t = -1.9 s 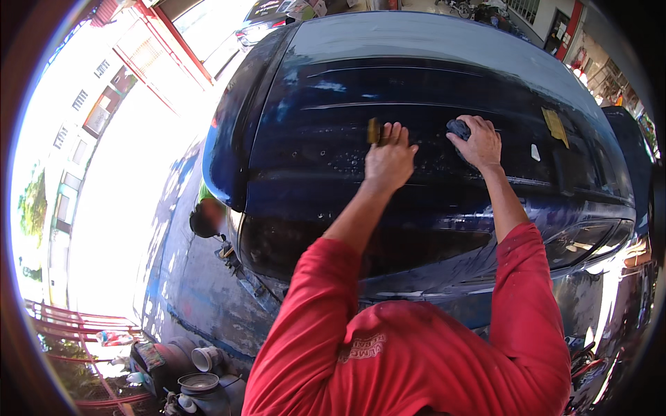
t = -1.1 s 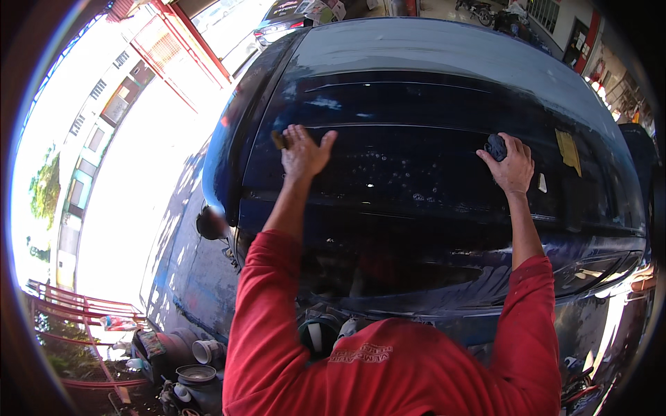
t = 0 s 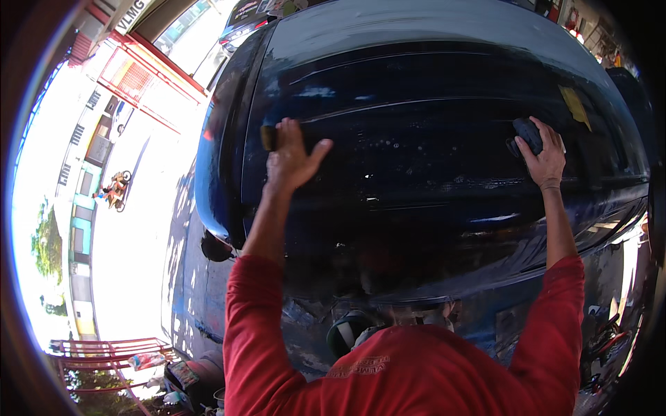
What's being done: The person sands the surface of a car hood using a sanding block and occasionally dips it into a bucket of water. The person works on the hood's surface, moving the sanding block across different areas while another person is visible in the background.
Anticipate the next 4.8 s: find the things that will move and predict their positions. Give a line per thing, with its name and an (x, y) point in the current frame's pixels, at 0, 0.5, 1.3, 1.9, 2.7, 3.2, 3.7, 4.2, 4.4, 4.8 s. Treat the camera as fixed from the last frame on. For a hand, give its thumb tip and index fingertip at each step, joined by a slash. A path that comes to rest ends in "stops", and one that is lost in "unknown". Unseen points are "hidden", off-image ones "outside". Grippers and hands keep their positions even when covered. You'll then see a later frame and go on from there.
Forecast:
sanding block with yellow-brown sandpaper: (271, 137) (258, 146) (387, 105) (334, 124) (435, 104) (339, 124) (249, 151) (342, 116) (329, 115) (393, 91)
left hand: (333, 142)/(295, 119) (319, 136)/(280, 123) (439, 136)/(399, 98) (372, 133)/(364, 121) (463, 130)/(452, 114) (369, 135)/(364, 121) (301, 138)/(270, 128) (391, 140)/(368, 105) (373, 143)/(359, 107) (417, 131)/(418, 94)

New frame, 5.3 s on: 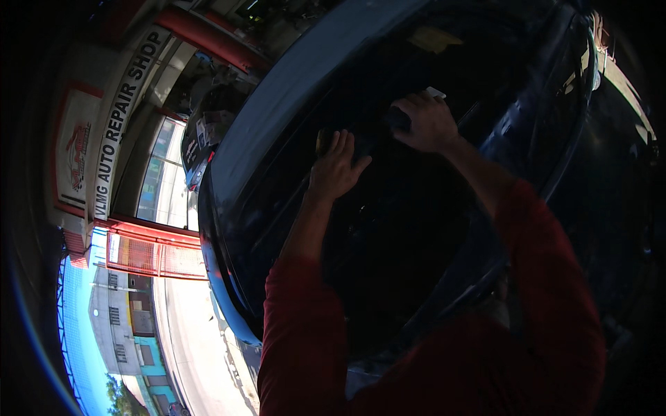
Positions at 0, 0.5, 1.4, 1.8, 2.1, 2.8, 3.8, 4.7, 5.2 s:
sanding block with yellow-brown sandpaper: (324, 144) (313, 164) (299, 182) (303, 179) (321, 166) (334, 143) (255, 261) (326, 185) (255, 269)
dark blue-grey wadded rag: (399, 120) (399, 121) (399, 121) (399, 125) (397, 123) (399, 126) (405, 124) (415, 113) (414, 113)
left hand: (361, 168)/(344, 141) (353, 182)/(330, 158) (341, 191)/(318, 170) (341, 192)/(321, 171) (352, 183)/(338, 156) (356, 155)/(356, 142) (283, 255)/(277, 241) (347, 185)/(334, 177) (285, 236)/(262, 243)
right hand: (397, 130)/(397, 104) (399, 130)/(397, 106) (399, 129)/(397, 106) (396, 136)/(395, 110) (397, 138)/(398, 113) (401, 138)/(401, 115) (406, 131)/(403, 109) (414, 118)/(407, 97) (412, 118)/(407, 98)

